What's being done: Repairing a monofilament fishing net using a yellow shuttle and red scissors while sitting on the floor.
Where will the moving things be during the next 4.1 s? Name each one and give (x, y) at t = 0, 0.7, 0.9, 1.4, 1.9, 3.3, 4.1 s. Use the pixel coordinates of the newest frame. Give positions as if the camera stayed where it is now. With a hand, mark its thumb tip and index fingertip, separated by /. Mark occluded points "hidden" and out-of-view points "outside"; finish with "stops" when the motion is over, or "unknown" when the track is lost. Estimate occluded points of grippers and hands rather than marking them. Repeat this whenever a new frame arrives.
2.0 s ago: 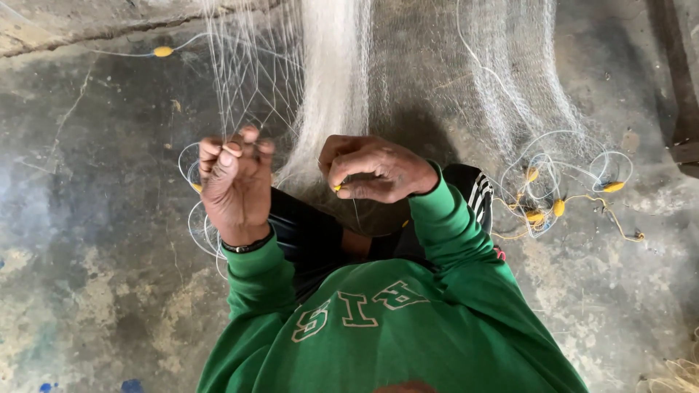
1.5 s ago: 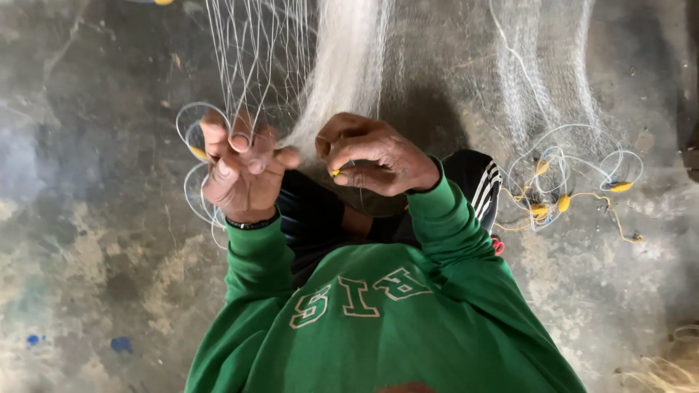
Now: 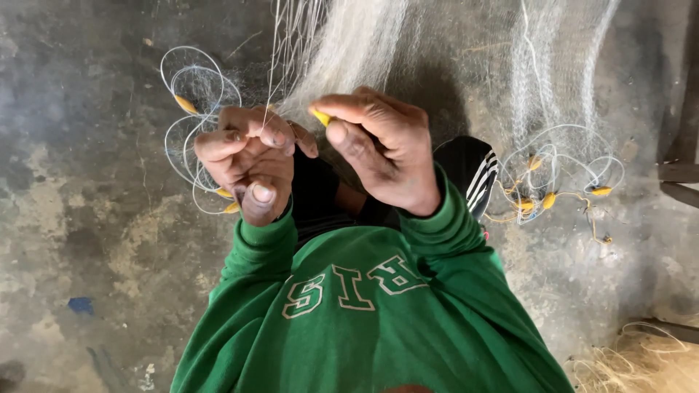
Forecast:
yellow netting shuttle: (323, 117) (475, 213) (360, 311) (340, 205) (325, 117) (443, 119) (397, 122)
white monofilament fishing net: (341, 52) (356, 28) (360, 33) (373, 26) (367, 20) (393, 34) (374, 31)
left hand: (264, 190)/(236, 142) (315, 136)/(270, 108) (339, 124)/(276, 97) (300, 153)/(296, 101) (306, 102)/(320, 101) (322, 130)/(290, 102) (280, 126)/(261, 91)
right hand: (331, 130)/(315, 103) (479, 240)/(486, 227) (360, 285)/(370, 281) (371, 109)/(333, 86) (334, 115)/(329, 98) (438, 122)/(430, 118) (394, 128)/(390, 125)

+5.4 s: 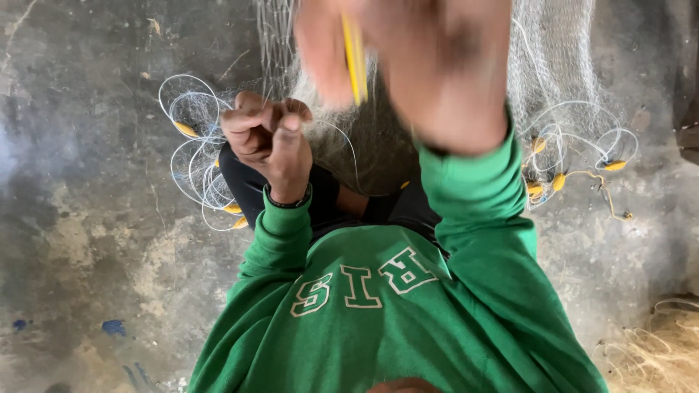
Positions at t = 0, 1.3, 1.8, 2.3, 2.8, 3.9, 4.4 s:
yellow netting shuttle: (354, 57) (286, 138) (308, 220) (399, 130) (341, 137) (341, 136) (315, 89)
white monofilament fishing net: (286, 55) (322, 37) (331, 25) (339, 27) (335, 15) (325, 26) outside
left hand: (294, 115)/(265, 127) (241, 154)/(270, 139) (279, 119)/(267, 114) (284, 111)/(264, 93) (261, 113)/(243, 102) (250, 121)/(227, 103) (261, 140)/(236, 117)
right hand: (365, 35)/(330, 96) (292, 136)/(293, 130) (310, 247)/(307, 263) (397, 142)/(395, 128) (334, 146)/(336, 143) (332, 143)/(335, 141) (330, 91)/(318, 83)

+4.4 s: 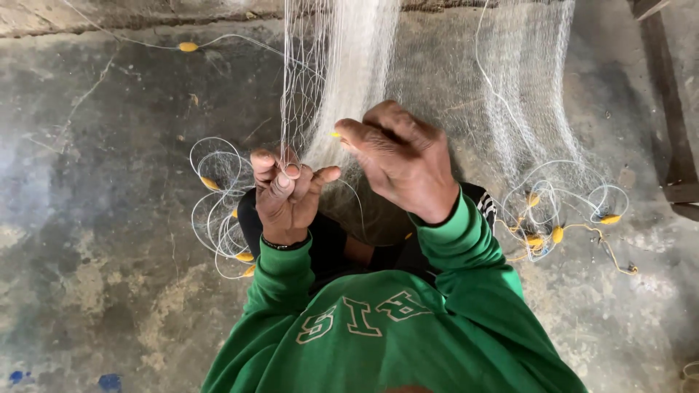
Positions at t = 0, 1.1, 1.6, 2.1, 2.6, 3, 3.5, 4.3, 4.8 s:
yellow netting shuttle: (337, 135) (291, 233) (311, 193) (330, 157) (323, 149) (321, 157) (345, 181) (318, 162) (304, 152)
white monofilament fishing net: (349, 71) (349, 100) (357, 103) (356, 94) (354, 89) (352, 91) (349, 92) (342, 96) (335, 90)
left hand: (287, 180)/(269, 161) (285, 180)/(281, 154) (293, 172)/(287, 156) (308, 174)/(286, 159) (322, 171)/(289, 164) (295, 175)/(291, 163) (300, 154)/(301, 156) (272, 156)/(286, 143) (287, 185)/(280, 155)
right hand: (349, 138)/(340, 131) (278, 280)/(267, 271) (295, 195)/(298, 180) (331, 161)/(327, 158) (331, 148)/(331, 154) (327, 154)/(329, 164) (346, 194)/(354, 191) (291, 234)/(296, 208) (311, 152)/(324, 160)

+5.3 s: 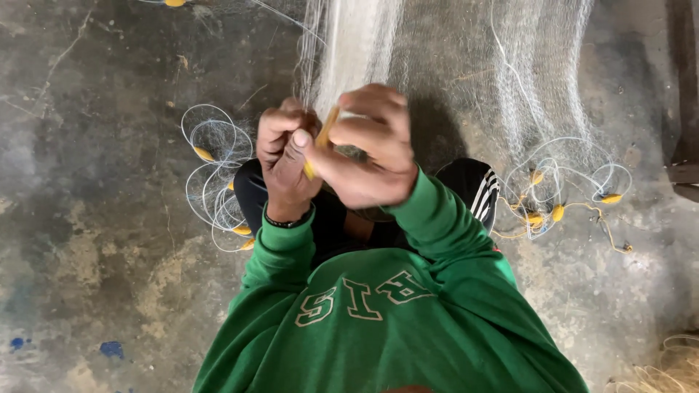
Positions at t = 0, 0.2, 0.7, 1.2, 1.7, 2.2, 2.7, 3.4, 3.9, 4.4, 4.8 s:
yellow netting shuttle: (321, 142) (389, 187) (332, 150) (321, 193) (310, 240) hidden hidden (314, 217) (315, 150) (324, 152) (302, 137)
white monofilament fishing net: (354, 52) (353, 65) (357, 59) (362, 51) (366, 54) (366, 51) (370, 47) (369, 60) (390, 71) (425, 75) (363, 75)
left hand: (302, 135)/(306, 135) (327, 128)/(314, 121) (284, 116)/(318, 124) (288, 114)/(317, 152) (338, 125)/(327, 137) (287, 106)/(314, 141) (293, 97)/(330, 137) (323, 152)/(307, 136) (281, 150)/(313, 135) (289, 154)/(324, 138) (269, 126)/(305, 128)
right hand: (310, 149)/(318, 159) (378, 199)/(393, 199) (358, 145)/(341, 150) (346, 126)/(309, 93) (315, 255)/(316, 245) (374, 124)/(321, 107) (347, 118)/(324, 96) (303, 248)/(297, 242) (355, 177)/(349, 163) (455, 187)/(449, 181) (471, 264)/(491, 263)

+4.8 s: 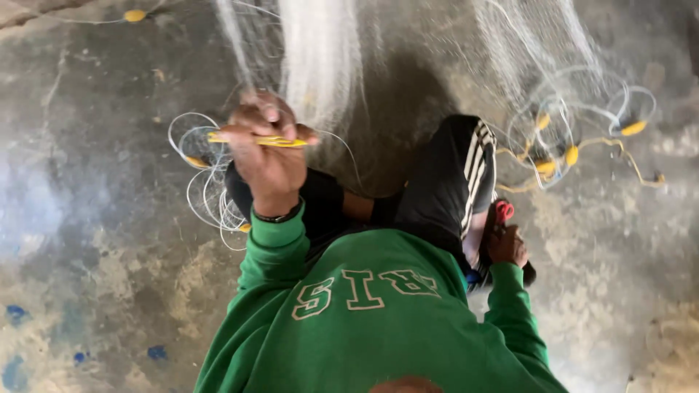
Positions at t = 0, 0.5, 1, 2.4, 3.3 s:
yellow netting shuttle: (262, 140) (250, 141) (237, 139) (238, 150) (252, 177)
red scissors: (502, 214) (506, 217) (512, 202) (439, 195) (254, 127)
white monofilament fishing net: (312, 63) (309, 44) (297, 39) (297, 39) (293, 44)
left hand: (226, 135)/(264, 131) (215, 138)/(253, 137) (208, 133)/(245, 135) (209, 141)/(247, 149) (259, 177)/(275, 153)
right hand: (489, 233)/(511, 230) (494, 232)/(506, 238) (506, 225)/(503, 210) (439, 185)/(447, 190) (275, 130)/(274, 127)

